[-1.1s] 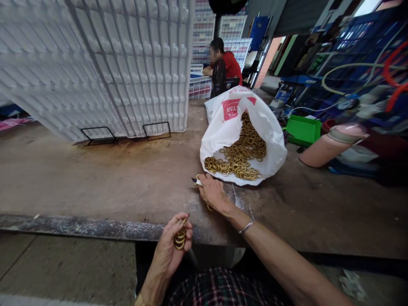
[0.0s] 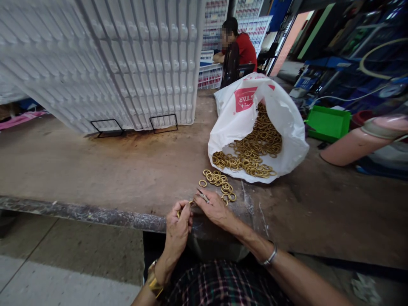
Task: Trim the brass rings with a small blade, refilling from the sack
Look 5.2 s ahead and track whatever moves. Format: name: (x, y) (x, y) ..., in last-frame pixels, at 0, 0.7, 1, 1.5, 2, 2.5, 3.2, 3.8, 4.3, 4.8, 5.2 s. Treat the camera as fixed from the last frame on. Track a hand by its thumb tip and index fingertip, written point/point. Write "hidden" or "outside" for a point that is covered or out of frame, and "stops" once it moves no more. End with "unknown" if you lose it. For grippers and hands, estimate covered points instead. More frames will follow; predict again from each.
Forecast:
small blade with white handle: (203, 196) (203, 197) (201, 205) (197, 210) (199, 187) (200, 179) (198, 202) (201, 200) (201, 202) (194, 210) (193, 212)
bunch of brass rings: (179, 213) (188, 225) (179, 218) (181, 221) (183, 235) (183, 230) hidden hidden hidden hidden hidden
left hand: (190, 203)/(191, 207) (194, 207)/(193, 213) (192, 207)/(192, 214) (192, 209)/(192, 218) (186, 214)/(187, 223) (184, 213)/(185, 217) (188, 206)/(190, 213) (189, 210)/(191, 212) (190, 210)/(189, 216) stops
right hand: (196, 196)/(197, 204) (195, 199)/(195, 207) (200, 205)/(195, 206) (202, 213)/(196, 212) (205, 192)/(201, 184) (202, 183)/(203, 178) (193, 203)/(192, 204) (193, 203)/(195, 210) (197, 202)/(194, 208) (198, 212)/(193, 213) (197, 213)/(193, 215)

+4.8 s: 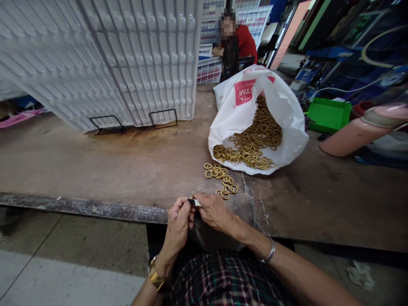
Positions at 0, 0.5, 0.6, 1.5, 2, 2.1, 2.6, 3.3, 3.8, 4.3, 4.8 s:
small blade with white handle: (196, 202) (195, 203) (194, 202) (251, 198) (237, 203) (236, 203) (238, 202) (237, 203) (238, 203) (221, 199) (220, 198)
brass ring: hidden hidden hidden (208, 166) (208, 166) (208, 166) (208, 166) (207, 160) (203, 167) (205, 198) (205, 199)
right hand: (199, 204)/(195, 205) (199, 204)/(195, 206) (199, 203)/(196, 203) (249, 199)/(242, 195) (246, 206)/(237, 202) (246, 206)/(236, 201) (245, 203)/(236, 199) (243, 203)/(236, 200) (244, 204)/(237, 201) (213, 198)/(208, 195) (209, 198)/(210, 205)

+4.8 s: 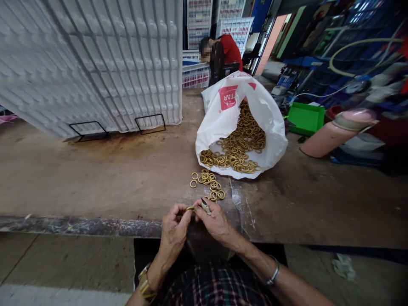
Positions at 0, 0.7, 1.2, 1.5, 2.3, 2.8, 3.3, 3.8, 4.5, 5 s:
small blade with white handle: (206, 207) (200, 205) (199, 208) (190, 216) (186, 207) (191, 185) (190, 187) (197, 185) (188, 201) (190, 199)
brass ring: (191, 208) (190, 214) (187, 213) (185, 213) (187, 225) (171, 224) (169, 232) (170, 232) hidden hidden
left hand: (191, 210)/(191, 215) (189, 213)/(192, 223) (185, 215)/(188, 222) (183, 214)/(186, 223) (184, 225)/(191, 236) (171, 217)/(174, 216) (171, 210)/(171, 214) (172, 212)/(174, 216) (176, 207)/(176, 208) unknown
right hand: (195, 207)/(195, 214) (192, 206)/(193, 215) (194, 208)/(189, 212) (195, 220)/(188, 217) (193, 212)/(188, 208) (195, 187)/(193, 181) (194, 189)/(193, 185) (198, 188)/(196, 182) (191, 203)/(184, 201) (183, 201)/(185, 210)

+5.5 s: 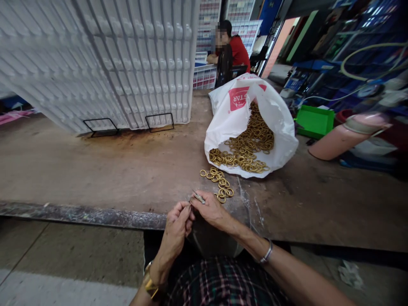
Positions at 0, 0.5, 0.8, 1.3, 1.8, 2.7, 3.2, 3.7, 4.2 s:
small blade with white handle: (199, 197) (199, 199) (193, 206) (193, 194) (200, 172) (195, 197) (198, 195) stops
brass ring: (191, 205) (190, 202) (190, 201) (188, 209) (181, 212) hidden hidden hidden hidden
left hand: (190, 204)/(191, 212) (189, 204)/(190, 210) (189, 204)/(190, 211) (187, 210)/(188, 218) (180, 208)/(182, 207) (186, 200)/(186, 204) (189, 202)/(191, 207) (188, 204)/(188, 210) (186, 204)/(186, 210)
right hand: (192, 199)/(196, 207) (197, 202)/(193, 204) (199, 208)/(193, 208) (200, 199)/(196, 197) (203, 173)/(204, 172) (191, 199)/(188, 200) (191, 197)/(195, 206) stops

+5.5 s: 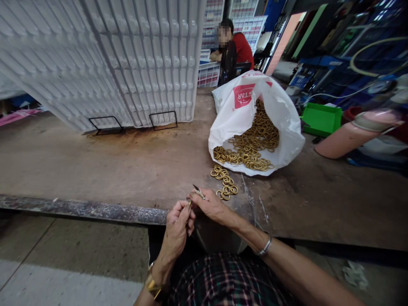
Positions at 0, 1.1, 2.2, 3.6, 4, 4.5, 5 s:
small blade with white handle: (200, 192) (215, 194) (215, 192) (215, 195) (212, 198) (211, 197) (205, 207)
bunch of brass rings: hidden (184, 222) (191, 219) (191, 215) hidden hidden hidden
left hand: (190, 205)/(190, 211) (189, 204)/(190, 207) (195, 199)/(195, 204) (203, 208)/(204, 209) (206, 206)/(205, 211) (202, 205)/(201, 213) (203, 203)/(201, 211)
right hand: (191, 193)/(194, 203) (213, 195)/(209, 196) (217, 195)/(216, 190) (206, 199)/(207, 208) (205, 201)/(211, 209) (203, 199)/(206, 209) (208, 210)/(204, 212)

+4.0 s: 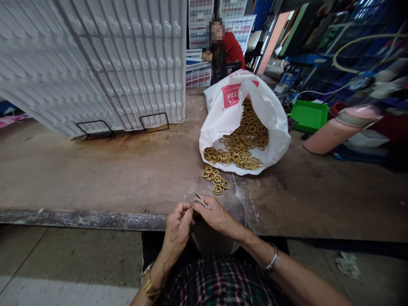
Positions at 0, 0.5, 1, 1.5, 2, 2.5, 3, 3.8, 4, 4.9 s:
small blade with white handle: (201, 201) (200, 199) (195, 210) (194, 211) (212, 177) (208, 169) (199, 176) (200, 195) (199, 196) (194, 202)
bunch of brass rings: hidden hidden hidden hidden (181, 228) (177, 226) (177, 222) hidden hidden (183, 220)
brass ring: (192, 208) (191, 210) (191, 207) (191, 207) (185, 214) hidden hidden hidden hidden hidden
left hand: (194, 209)/(194, 214) (190, 208)/(191, 217) (191, 207)/(191, 214) (190, 208)/(189, 218) (184, 208)/(187, 216) (181, 211)/(182, 213) (181, 207)/(180, 209) (188, 201)/(188, 205) (189, 202)/(190, 206) (186, 202)/(186, 208)
right hand: (194, 204)/(200, 212) (193, 202)/(196, 212) (199, 212)/(195, 215) (201, 214)/(195, 212) (216, 182)/(212, 174) (208, 172)/(209, 167) (203, 180)/(199, 178) (191, 195)/(193, 202) (191, 197)/(197, 205) (197, 203)/(192, 205)

